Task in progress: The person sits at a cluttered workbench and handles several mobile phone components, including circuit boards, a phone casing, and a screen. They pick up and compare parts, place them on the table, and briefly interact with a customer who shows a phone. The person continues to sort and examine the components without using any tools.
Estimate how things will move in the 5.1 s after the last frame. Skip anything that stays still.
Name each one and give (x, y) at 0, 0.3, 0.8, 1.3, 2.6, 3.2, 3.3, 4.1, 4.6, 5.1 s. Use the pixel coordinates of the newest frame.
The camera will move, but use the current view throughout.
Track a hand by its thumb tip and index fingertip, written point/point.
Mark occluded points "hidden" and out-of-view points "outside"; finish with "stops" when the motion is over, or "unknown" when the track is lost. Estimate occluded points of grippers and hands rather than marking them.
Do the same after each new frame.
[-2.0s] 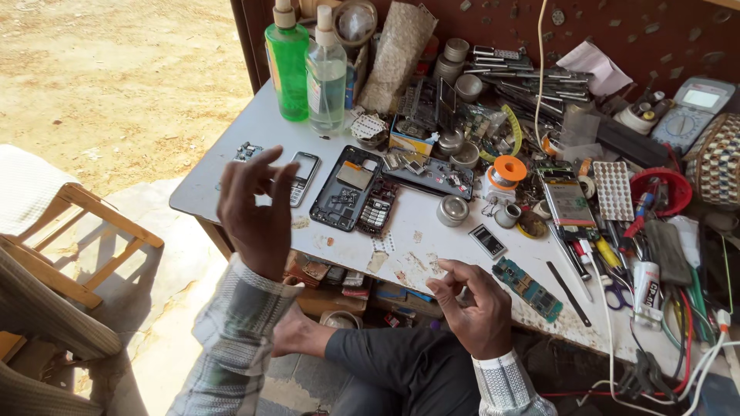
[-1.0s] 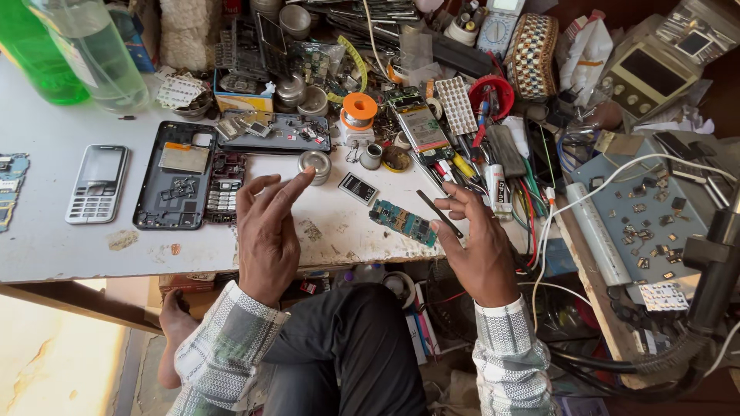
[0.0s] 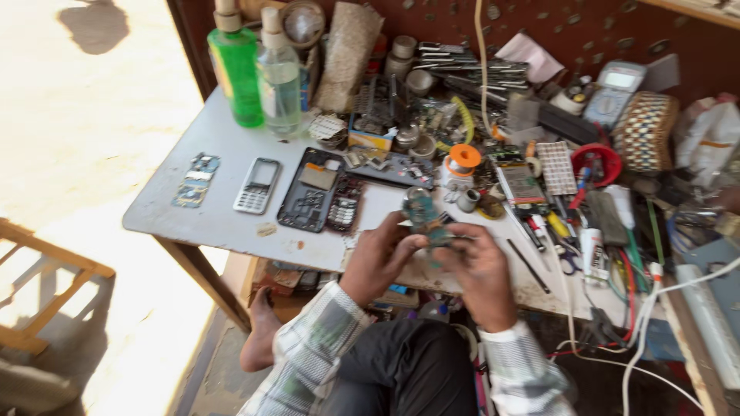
green circuit board with gold-patched back: (427, 222) (399, 239) (440, 212) (333, 230) (311, 230) (324, 237) (323, 238) (322, 244) (328, 251) (331, 257)
left hand: (422, 240)/(414, 215) (394, 238)/(392, 232) (431, 242)/(448, 199) (364, 230)/(321, 207) (361, 232)/(322, 210) (370, 236)/(329, 215) (371, 237)/(330, 214) (372, 241)/(330, 218) (372, 245)/(334, 222) (376, 249)/(337, 225)
right hand: (439, 254)/(449, 230) (434, 268)/(439, 253) (443, 245)/(443, 231) (394, 166)/(388, 144) (395, 182)/(394, 148) (376, 175)/(373, 155) (378, 172)/(372, 152) (377, 165)/(372, 138) (378, 175)/(374, 147) (393, 151)/(401, 126)

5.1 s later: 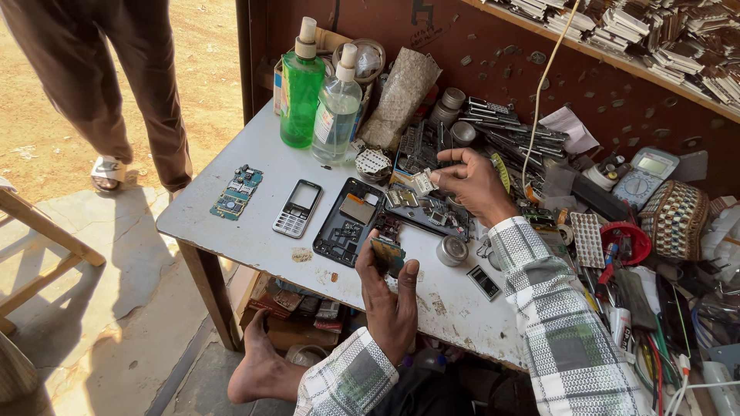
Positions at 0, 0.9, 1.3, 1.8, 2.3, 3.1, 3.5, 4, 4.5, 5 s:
green circuit board with gold-patched back: (387, 255) (415, 262) (437, 261) (462, 268) (464, 265) (488, 256) (474, 254) (474, 257) (485, 265) (471, 276)
small silver metal SIM holder: (423, 183) (450, 195) (461, 198) (522, 264) (526, 302) (500, 290) (499, 289) (499, 293) (516, 297) (510, 299)
left hand: (412, 264)/(375, 235) (443, 273)/(401, 239) (469, 282)/(430, 233) (463, 281)/(453, 252) (460, 282)/(452, 247) (490, 280)/(488, 263) (471, 269)/(470, 247) (458, 263)/(469, 250) (472, 269)/(484, 254) (463, 264)/(468, 246)
right hand: (433, 177)/(442, 156) (459, 196)/(456, 177) (466, 200)/(460, 189) (525, 276)/(520, 250) (516, 307)/(523, 284) (496, 301)/(516, 284) (487, 303)/(512, 280) (487, 305)/(512, 284) (502, 308)/(525, 288) (497, 312)/(520, 290)

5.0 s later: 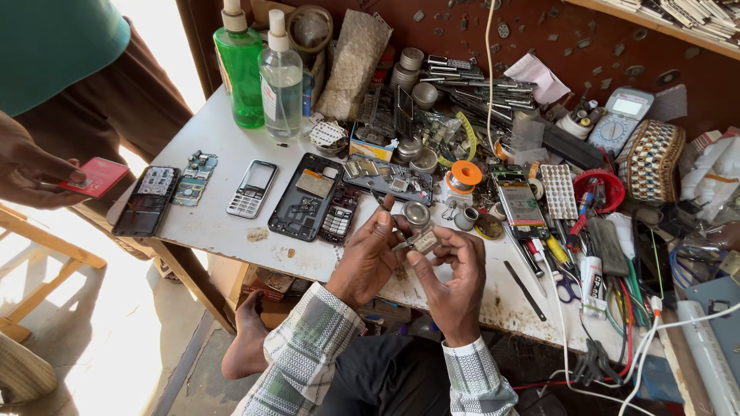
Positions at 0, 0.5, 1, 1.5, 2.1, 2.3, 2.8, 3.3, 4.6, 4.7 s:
green circuit board with gold-patched back: (393, 224) (405, 219) (408, 225) (405, 228) (403, 228) (402, 233) (406, 251) (419, 258) (436, 308) (436, 308)
small silver metal SIM holder: (424, 242) (424, 239) (417, 240) (415, 239) (411, 238) (411, 239) (414, 250) (436, 255) (436, 280) (436, 280)
black feature phone casing: (146, 201) (146, 201) (146, 201) (146, 201) (146, 201) (146, 201) (146, 201) (146, 201) (203, 202) (278, 218)
small white keypad circuit board: (156, 181) (156, 181) (156, 181) (156, 181) (156, 181) (156, 181) (156, 181) (156, 181) (221, 177) (305, 203)
left hand: (379, 212)/(393, 195) (382, 216)/(404, 190) (390, 223)/(408, 193) (391, 223)/(409, 194) (388, 223)/(406, 195) (397, 233)/(407, 197) (407, 245)/(406, 202) (384, 270)/(377, 238) (205, 251)/(89, 224) (261, 268)/(171, 205)
right hand: (411, 256)/(435, 231) (413, 254)/(435, 229) (405, 254)/(430, 227) (404, 255)/(431, 229) (405, 255)/(425, 238) (405, 257)/(422, 242) (403, 267)/(429, 248) (433, 277)/(446, 268) (448, 282)/(458, 258) (462, 276)/(471, 251)

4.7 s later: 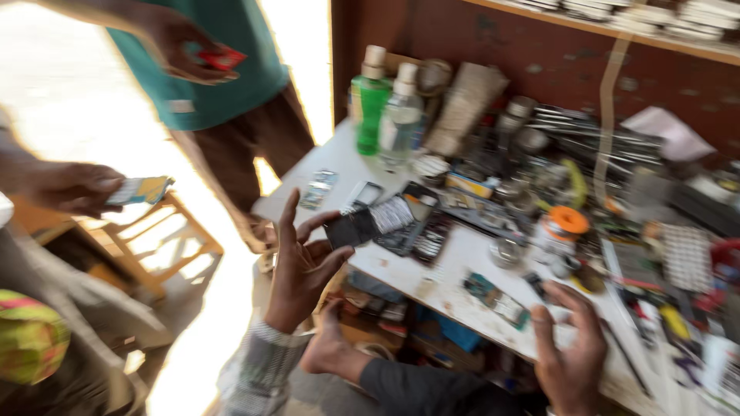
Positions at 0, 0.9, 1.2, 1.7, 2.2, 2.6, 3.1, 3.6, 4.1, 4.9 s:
black feature phone casing: (368, 222) (500, 256) (508, 257) (519, 261) (517, 254) (517, 250) (512, 259) (516, 262) (514, 259) (492, 250)
small white keypad circuit board: (392, 214) (496, 283) (501, 284) (510, 289) (506, 281) (506, 277) (496, 287) (501, 292) (502, 292) (485, 289)
left hand: (348, 254)/(295, 190) (475, 271)/(486, 247) (489, 283)/(497, 251) (488, 284)/(499, 270) (483, 277)/(491, 261) (476, 281)/(486, 261) (475, 281)/(483, 261) (486, 284)/(494, 266) (482, 277)/(491, 263) (477, 275)/(479, 234)
right hand: (536, 306)/(550, 283) (509, 287)/(505, 278) (514, 293)/(521, 272) (514, 295)/(537, 269) (490, 292)/(512, 265) (481, 288)/(505, 267) (498, 288)/(504, 278) (520, 290)/(520, 281) (520, 295)/(524, 285) (475, 302)/(497, 295)

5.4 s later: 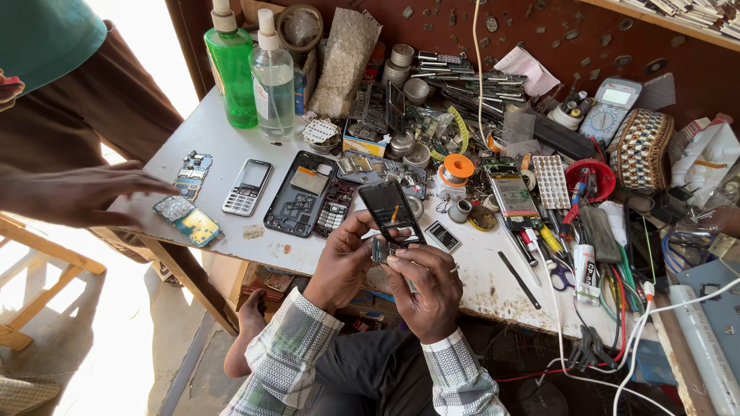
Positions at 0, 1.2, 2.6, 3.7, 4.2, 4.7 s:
black feature phone casing: (391, 215) (386, 211) (391, 215) (356, 226) (352, 226) (365, 218)
small white keypad circuit board: (383, 250) (420, 230) (443, 227) stops
left hand: (379, 240)/(385, 217) (397, 244)/(399, 237) (386, 238)/(376, 196) (332, 210)/(389, 206) (327, 212)/(388, 205) (377, 228)/(360, 192)
right hand: (387, 265)/(394, 260) (418, 250)/(424, 230) (436, 250)/(445, 233) (446, 245)/(452, 227) stops

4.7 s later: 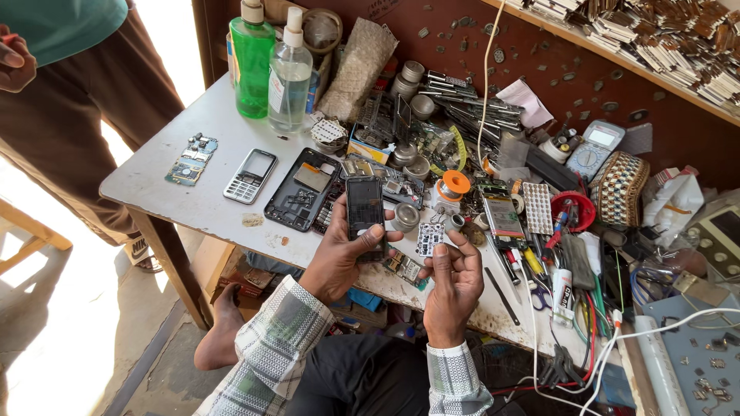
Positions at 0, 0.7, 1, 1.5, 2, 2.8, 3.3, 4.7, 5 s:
black feature phone casing: (365, 216) (363, 221) (369, 225) (364, 211) (361, 212) (372, 216) (360, 210) (375, 232) (379, 235)
small white keypad circuit board: (430, 239) (428, 239) (432, 241) (432, 242) (444, 270) (428, 279) stops
left hand: (377, 227)/(363, 192) (367, 209)/(374, 209) (375, 214)/(377, 208) (375, 216)/(362, 187) (370, 220)/(356, 187) (379, 227)/(352, 172) (364, 223)/(348, 179) (381, 245)/(361, 193) (386, 244)/(366, 194)
right hand: (440, 250)/(447, 234) (438, 249)/(445, 235) (441, 250)/(447, 233) (437, 248)/(445, 232) (457, 264)/(454, 256) (470, 270)/(472, 261) (532, 286)/(483, 253) (492, 297)/(490, 285) (489, 297)/(486, 285)

